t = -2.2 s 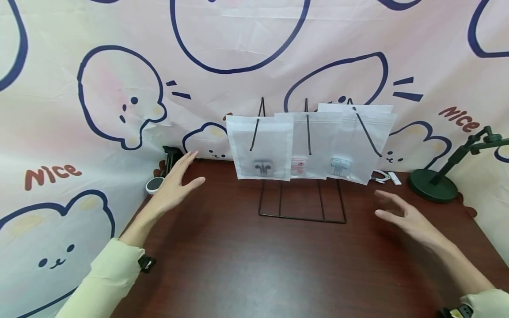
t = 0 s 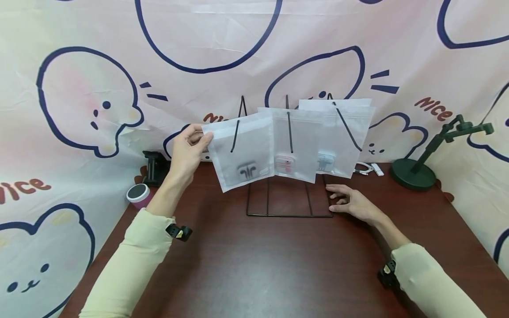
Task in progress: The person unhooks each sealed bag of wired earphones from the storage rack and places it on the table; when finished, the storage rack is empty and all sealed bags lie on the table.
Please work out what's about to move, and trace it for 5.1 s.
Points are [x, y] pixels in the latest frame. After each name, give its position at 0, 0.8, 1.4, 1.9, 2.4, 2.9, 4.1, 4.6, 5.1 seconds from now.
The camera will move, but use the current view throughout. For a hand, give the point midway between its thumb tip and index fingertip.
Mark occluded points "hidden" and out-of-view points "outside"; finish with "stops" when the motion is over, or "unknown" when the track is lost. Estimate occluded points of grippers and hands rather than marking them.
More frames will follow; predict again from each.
sealed bag of black earphones: [242, 153] [233, 177] [223, 192] [204, 203] [206, 202] [213, 197] [223, 197] [230, 202] [230, 202]
left hand: [206, 132] [199, 146] [189, 159] [174, 172] [172, 171] [181, 163] [196, 171] [199, 168] [204, 158]

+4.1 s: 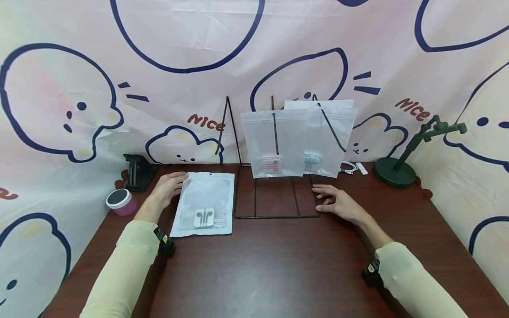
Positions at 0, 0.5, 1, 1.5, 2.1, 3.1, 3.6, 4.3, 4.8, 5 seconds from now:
sealed bag of pink earphones: [274, 144] [274, 144] [274, 144] [274, 144] [274, 144] [277, 160] [279, 178] [273, 193] [236, 199] [214, 200]
left hand: [181, 173] [184, 170] [189, 160] [211, 150] [240, 127] [247, 142] [246, 159] [236, 171] [196, 175] [173, 176]

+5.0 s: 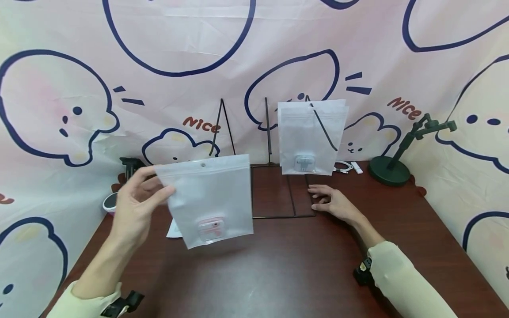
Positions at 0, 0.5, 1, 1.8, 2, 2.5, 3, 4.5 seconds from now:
sealed bag of pink earphones: [210, 201] [156, 200] [123, 202] [136, 197] [143, 196] [157, 201] [168, 206] [162, 205]
left hand: [167, 177] [110, 176] [79, 171] [104, 165] [114, 161] [140, 163] [154, 170] [211, 175]

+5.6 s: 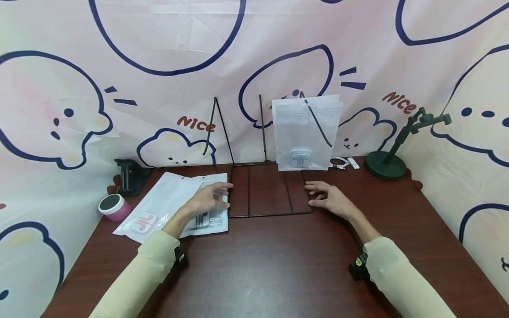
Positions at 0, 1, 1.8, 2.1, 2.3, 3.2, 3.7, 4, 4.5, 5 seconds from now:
sealed bag of light blue earphones: [305, 137] [305, 137] [305, 137] [305, 137] [305, 137] [311, 143] [315, 161] [321, 175] [339, 191] [354, 200]
right hand: [302, 194] [302, 194] [329, 163] [340, 138] [338, 127] [328, 119] [340, 135] [352, 146] [370, 154] [381, 162]

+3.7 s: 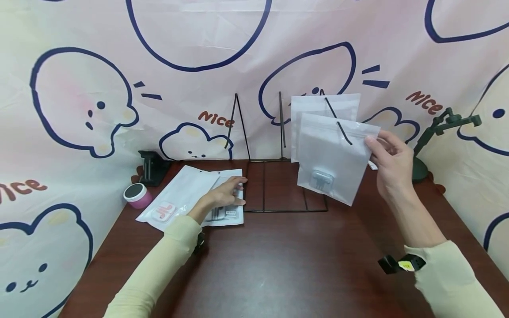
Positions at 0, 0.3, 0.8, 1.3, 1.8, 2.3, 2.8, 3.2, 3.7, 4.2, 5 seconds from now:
sealed bag of light blue earphones: [334, 159] [340, 173] [358, 189] [373, 200] [368, 194] [358, 200] [355, 201] [356, 202] stops
right hand: [361, 133] [373, 145] [392, 153] [404, 162] [397, 158] [377, 164] [369, 170] [371, 171] [374, 166] [374, 145] [355, 112]

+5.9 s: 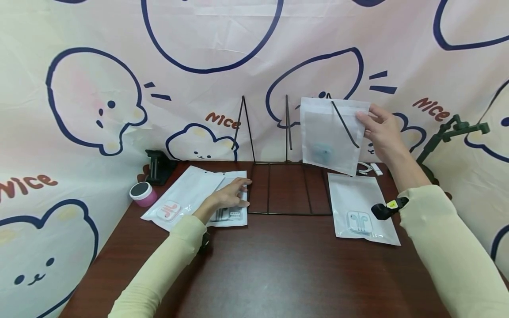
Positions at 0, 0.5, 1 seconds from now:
sealed bag of teal earphones: [332, 136] [339, 146] [350, 161]
right hand: [352, 108] [358, 117] [369, 127]

